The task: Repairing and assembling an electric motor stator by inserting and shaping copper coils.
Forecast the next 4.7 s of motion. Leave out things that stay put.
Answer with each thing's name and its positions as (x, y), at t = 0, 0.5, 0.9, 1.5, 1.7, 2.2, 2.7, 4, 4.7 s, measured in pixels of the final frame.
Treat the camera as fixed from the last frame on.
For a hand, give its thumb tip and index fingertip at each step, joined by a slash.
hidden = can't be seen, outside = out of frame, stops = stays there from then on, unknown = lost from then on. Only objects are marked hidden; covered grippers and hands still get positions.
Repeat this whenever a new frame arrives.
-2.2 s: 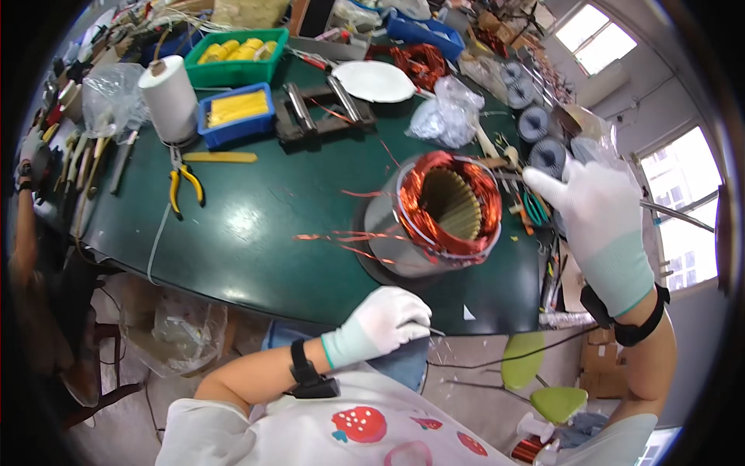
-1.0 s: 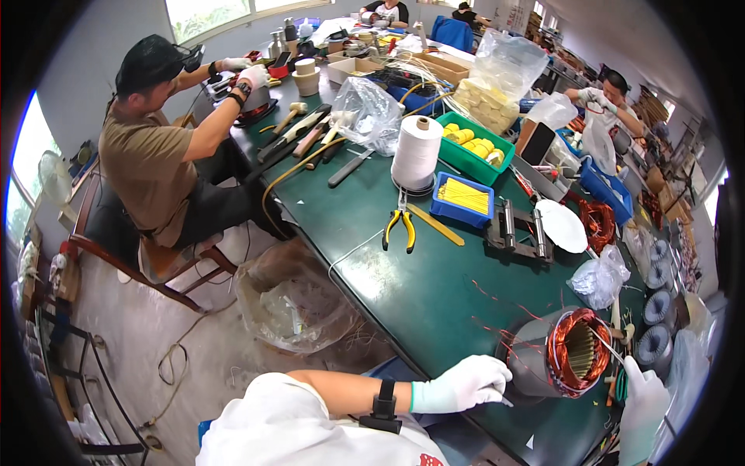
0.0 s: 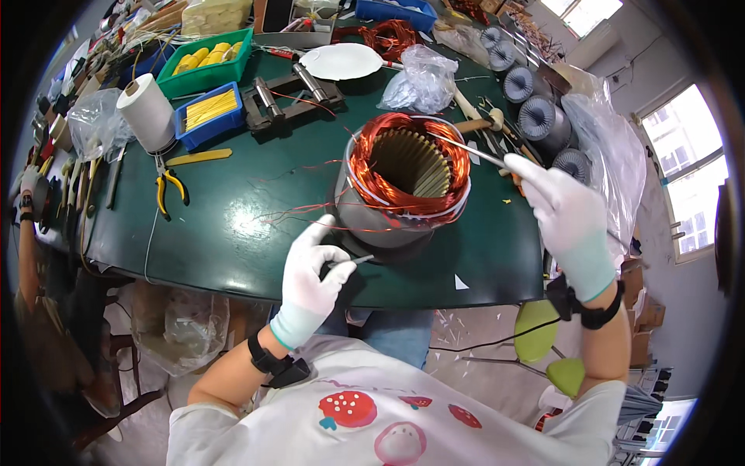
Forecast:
motor stator with copper coils: (402, 181) (404, 183) (397, 179) (404, 176) (409, 176) (407, 168) (421, 153) (416, 181) (416, 181)
long thin metal rod: (495, 161) (490, 238) (481, 285) (430, 300) (425, 297) (468, 255) (474, 267) (442, 299) (475, 143)
white insulation paper strip: (362, 260) (495, 128) (454, 161) (375, 225) (398, 230) (452, 217) (472, 217) (438, 315) (402, 230)
left hand: (346, 269)/(343, 264) (464, 113)/(475, 108) (201, 56)/(209, 18) (349, 225)/(367, 210) (366, 237)/(386, 223) (420, 231)/(439, 228) (438, 220)/(453, 202) (404, 326)/(415, 316) (380, 231)/(381, 228)
right hand: (530, 190)/(514, 164) (506, 279)/(506, 252) (492, 324)/(490, 303) (450, 334)/(446, 311) (460, 336)/(452, 308) (506, 306)/(489, 264) (481, 294)/(468, 272) (470, 331)/(468, 314) (482, 175)/(463, 166)

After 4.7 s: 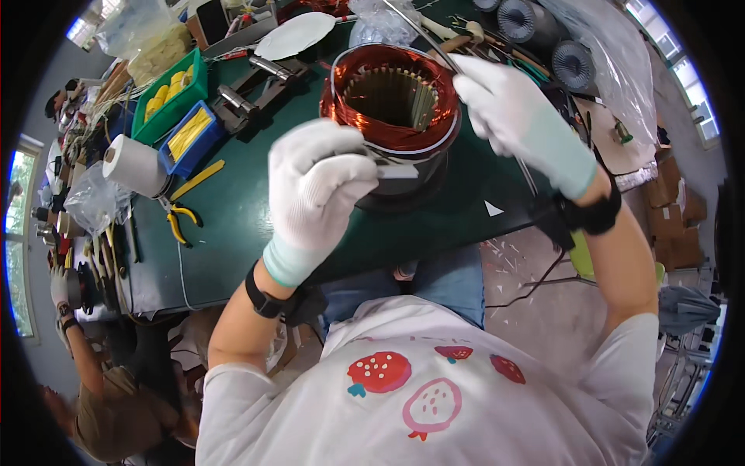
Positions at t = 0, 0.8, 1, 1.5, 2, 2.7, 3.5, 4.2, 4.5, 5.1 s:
motor stator with copper coils: (392, 114) (395, 95) (394, 94) (387, 94) (393, 120) (396, 96) (389, 113) stops
long thin metal rod: (442, 55) (482, 212) (490, 207) (466, 175) (473, 186) (489, 180) (544, 213) (459, 186) (444, 148) (448, 172)
white insulation paper strip: (397, 172) (444, 150) (451, 148) (450, 143) (446, 144) (440, 145) (407, 177) (402, 171) (402, 170) (417, 214)
left hand: (376, 181)/(371, 178) (408, 172)/(413, 159) (414, 170)/(420, 159) (422, 170)/(429, 155) (407, 74)/(424, 65) (406, 163)/(410, 152) (374, 178)/(389, 175) (368, 169)/(371, 171) (388, 175)/(386, 167) (405, 216)/(403, 198)
right hand: (464, 85)/(442, 84) (522, 278)/(506, 242) (528, 273)/(531, 264) (495, 219)/(481, 187) (493, 213)/(478, 189) (517, 218)/(503, 197) (545, 233)/(525, 216) (453, 229)/(444, 210) (422, 177)/(428, 174) (432, 215)/(429, 216)

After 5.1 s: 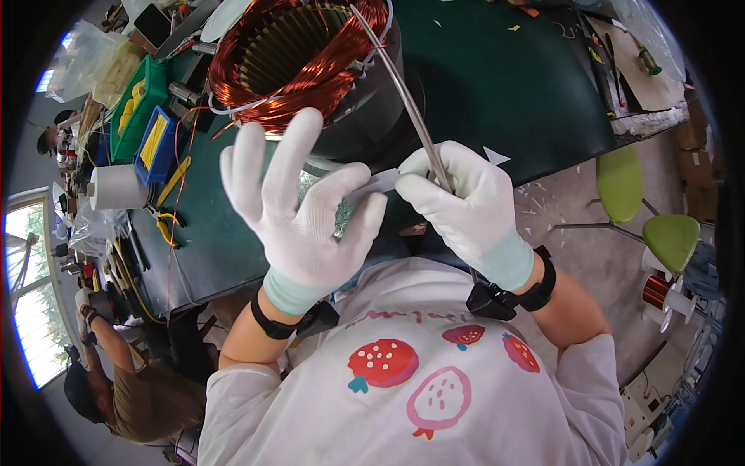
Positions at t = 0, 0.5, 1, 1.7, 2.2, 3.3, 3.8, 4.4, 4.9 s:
motor stator with copper coils: (309, 68) (314, 71) (315, 57) (291, 66) (292, 58) (303, 45) (328, 30) (327, 27) (330, 38)
long thin metal rod: (417, 119) (427, 175) (446, 166) (452, 120) (468, 151) (502, 191) (534, 194) (527, 193) (481, 161)
white insulation paper strip: (380, 183) (359, 115) (393, 101) outside outside (299, 10) hidden hidden hidden
left hand: (366, 186)/(351, 168) (318, 138)/(318, 133) (351, 126)/(354, 116) outside (138, 30)/(146, 19) (269, 34)/(285, 22) (313, 103)/(333, 90) (317, 93)/(332, 87) (327, 107)/(338, 97)
right hand: (401, 181)/(400, 181) (476, 227)/(435, 216) (509, 219)/(472, 181) (496, 173)/(474, 143) (513, 211)/(474, 184) (571, 253)/(545, 247) (576, 209)/(561, 221) (583, 211)/(552, 215) (529, 249)/(503, 236)

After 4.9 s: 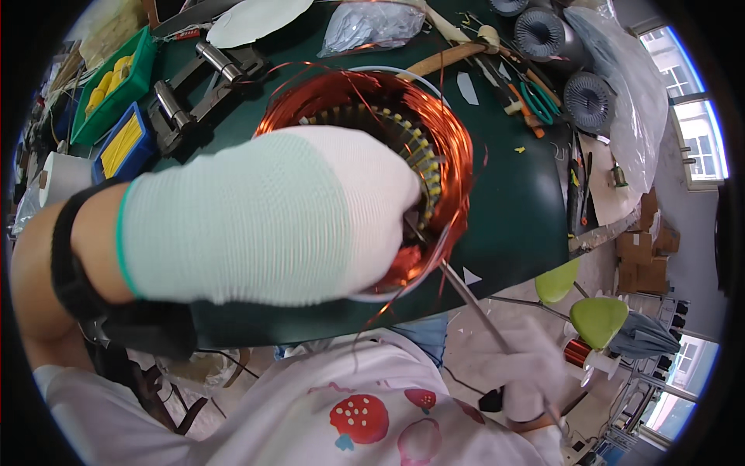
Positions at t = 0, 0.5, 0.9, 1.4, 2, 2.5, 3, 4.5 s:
motor stator with copper coils: (390, 146) (386, 209) (400, 202) (404, 218) (394, 154) (386, 142) (384, 153) (414, 205)
long thin metal rod: (483, 317) (568, 317) (518, 340) (487, 362) (498, 308) (498, 310) (499, 311) (506, 342)
white insulation paper strip: hidden (424, 164) (378, 164) (405, 204) hidden hidden hidden (435, 189)
left hand: (368, 233)/(374, 216) (356, 158)/(373, 159) (337, 155)/(359, 159) (365, 200)/(376, 196) (361, 231)/(367, 220) (409, 240)/(401, 218) (379, 244)/(390, 229) (401, 181)/(402, 184)
right hand: (502, 389)/(487, 379) (587, 359)/(561, 350) (552, 381)/(520, 377) (522, 398)/(489, 397) (538, 346)/(506, 343) (545, 339)/(509, 347) (539, 356)/(494, 359) (545, 384)/(511, 378)

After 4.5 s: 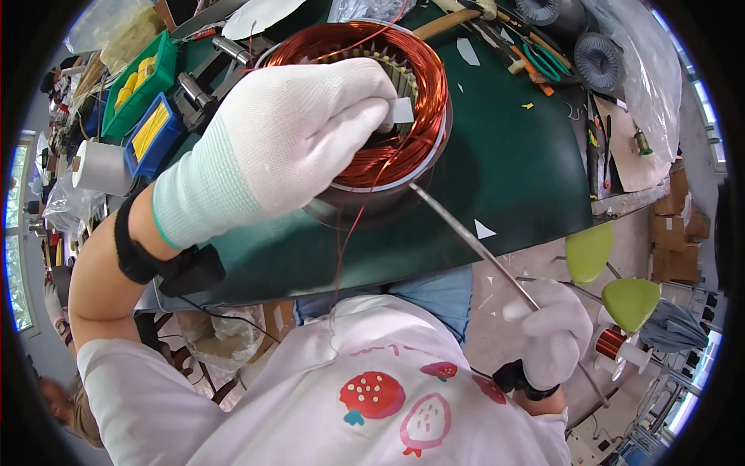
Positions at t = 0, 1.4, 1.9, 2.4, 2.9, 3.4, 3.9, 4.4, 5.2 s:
motor stator with copper coils: (370, 116) (364, 70) (374, 81) (370, 108) (363, 104) (361, 112) (355, 120) (347, 120) (330, 31)
long thin metal rod: (503, 270) (532, 236) (492, 226) (526, 181) (574, 223) (519, 65) stops
black-wrapped shaping stick: hidden hidden hidden hidden hidden (628, 103) (628, 103) (628, 103) (601, 91)
left hand: (363, 104)/(371, 112) (384, 151)/(387, 144) (364, 156)/(365, 151) (365, 129)/(386, 134) (248, 43)/(278, 19) (358, 222)/(425, 149) unknown
right hand: (559, 332)/(522, 328) (608, 270)/(569, 299) (563, 291)/(529, 303) (545, 313)/(553, 303) (611, 271)/(592, 255) (462, 184)/(424, 186) (546, 262)/(517, 250) (581, 154)/(575, 145) (528, 83)/(525, 73)

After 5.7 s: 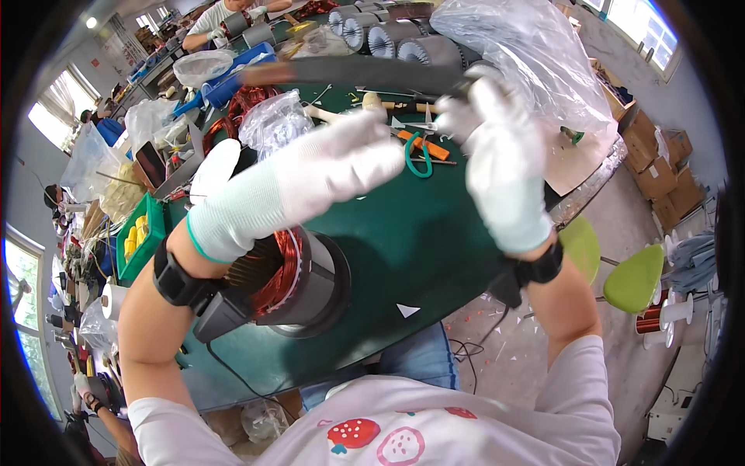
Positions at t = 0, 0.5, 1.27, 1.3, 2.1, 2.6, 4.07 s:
black-wrapped shaping stick: (361, 73) (249, 96) (285, 234) (285, 239) (289, 202) (286, 224) (311, 289)
mallet with black-taped handle: (402, 106) (396, 108) (403, 265) (404, 267) (442, 236) (347, 292) (392, 304)
left hand: (372, 164)/(386, 145) (203, 86)/(277, 91) (284, 225)/(317, 179) (282, 228)/(316, 179) (268, 196)/(295, 157) (241, 197)/(288, 165) (283, 158)/(292, 156)
right hand: (487, 87)/(471, 75) (420, 102)/(415, 98) (402, 309)/(391, 306) (401, 317)/(390, 313) (417, 271)/(398, 282) (340, 339)/(336, 341) (372, 341)/(366, 345)

